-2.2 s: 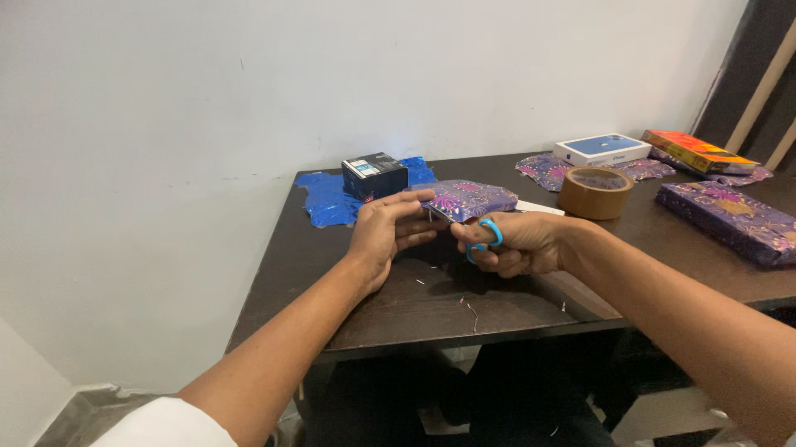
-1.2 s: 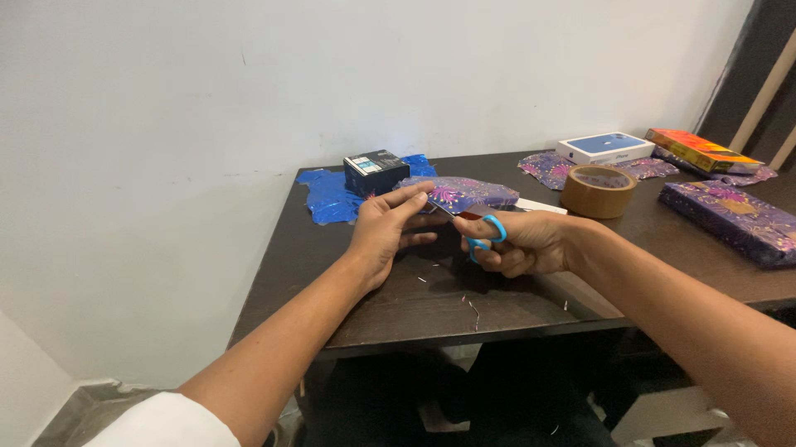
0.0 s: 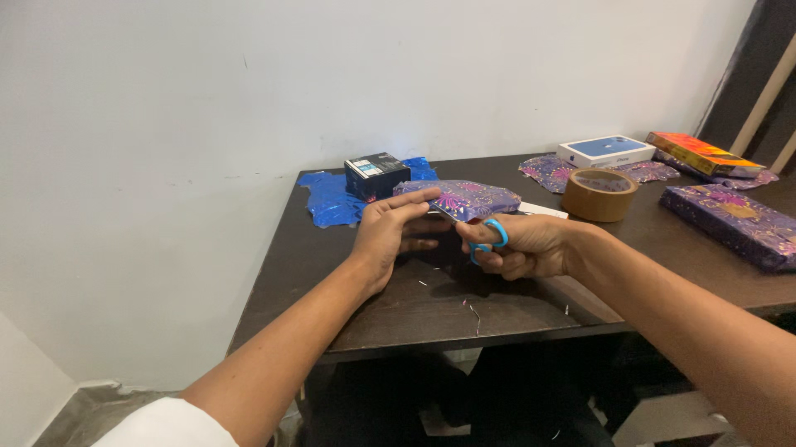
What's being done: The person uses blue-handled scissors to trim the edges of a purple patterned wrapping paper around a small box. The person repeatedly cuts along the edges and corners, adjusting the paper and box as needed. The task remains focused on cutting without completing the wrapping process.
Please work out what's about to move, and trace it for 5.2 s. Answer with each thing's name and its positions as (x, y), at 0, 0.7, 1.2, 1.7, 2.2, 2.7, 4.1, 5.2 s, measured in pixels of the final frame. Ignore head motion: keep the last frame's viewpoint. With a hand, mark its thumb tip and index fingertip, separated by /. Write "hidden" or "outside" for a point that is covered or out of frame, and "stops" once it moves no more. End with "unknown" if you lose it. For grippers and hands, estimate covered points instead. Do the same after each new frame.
left hand: (425, 204)/(442, 193) (416, 201)/(435, 182) (411, 187)/(425, 187) (421, 202)/(423, 191) (418, 198)/(418, 188) (421, 199)/(420, 187) stops

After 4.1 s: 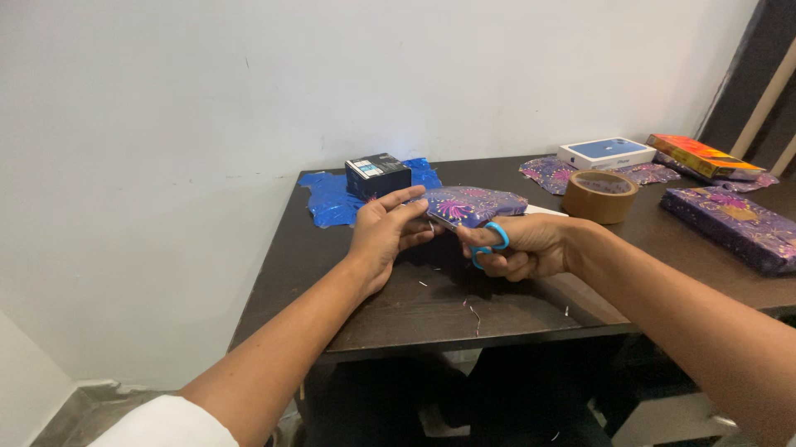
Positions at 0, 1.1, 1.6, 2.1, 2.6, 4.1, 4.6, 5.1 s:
left hand: (422, 202)/(424, 189) (424, 203)/(427, 189) (418, 205)/(428, 191) (417, 206)/(430, 193) (419, 203)/(433, 193) (414, 209)/(442, 202) (416, 199)/(425, 195) (415, 199)/(425, 195)

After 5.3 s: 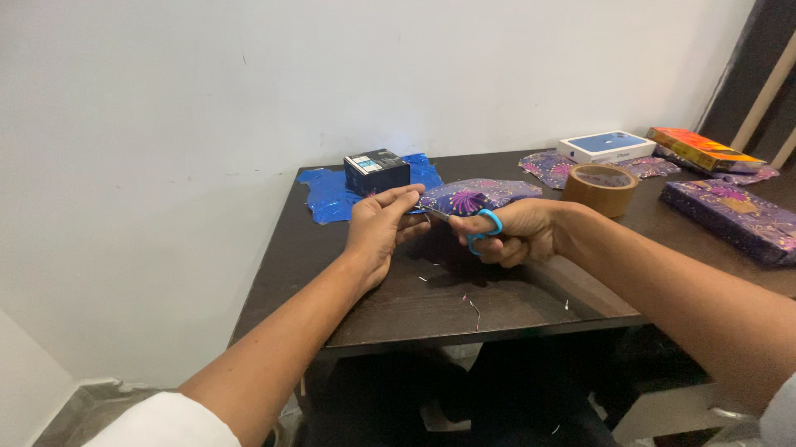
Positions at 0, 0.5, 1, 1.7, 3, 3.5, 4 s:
blue-handled scissors: (464, 222) (465, 223) (463, 226) (530, 236) (477, 233) (521, 219) (542, 206)
purple firework-patterned wrapping paper sheet: (476, 195) (478, 196) (478, 196) (463, 214) (454, 217) (460, 219) (485, 161)
left hand: (413, 193)/(425, 191) (415, 194)/(426, 191) (415, 194)/(427, 192) (426, 206)/(398, 169) (380, 175)/(390, 183) (414, 208)/(406, 201) (427, 189)/(422, 185)
right hand: (457, 217)/(468, 242) (458, 218)/(470, 240) (457, 222)/(471, 242) (506, 247)/(512, 248) (457, 242)/(496, 228) (489, 218)/(519, 231) (521, 187)/(547, 180)

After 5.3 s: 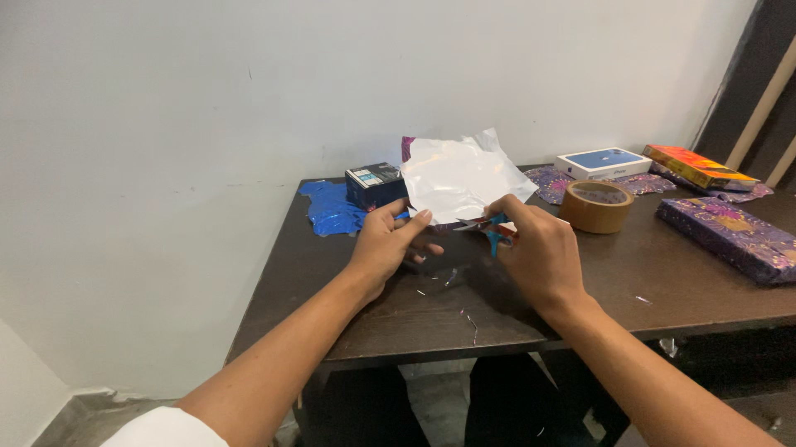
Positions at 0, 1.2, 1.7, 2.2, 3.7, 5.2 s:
blue-handled scissors: (489, 227) (476, 223) (449, 235) (455, 224) (443, 250) (438, 249)
purple firework-patterned wrapping paper sheet: (463, 178) (440, 154) (406, 168) (388, 179) (424, 205) (420, 204)
left hand: (427, 214)/(433, 206) (442, 225)/(439, 217) (450, 215)/(449, 214) (439, 218)/(438, 208) (414, 191)/(424, 208) (415, 192)/(417, 203)
right hand: (494, 235)/(493, 213) (452, 213)/(457, 229) (456, 226)/(452, 205) (431, 231)/(455, 186) (420, 267)/(425, 264) (412, 268)/(437, 262)

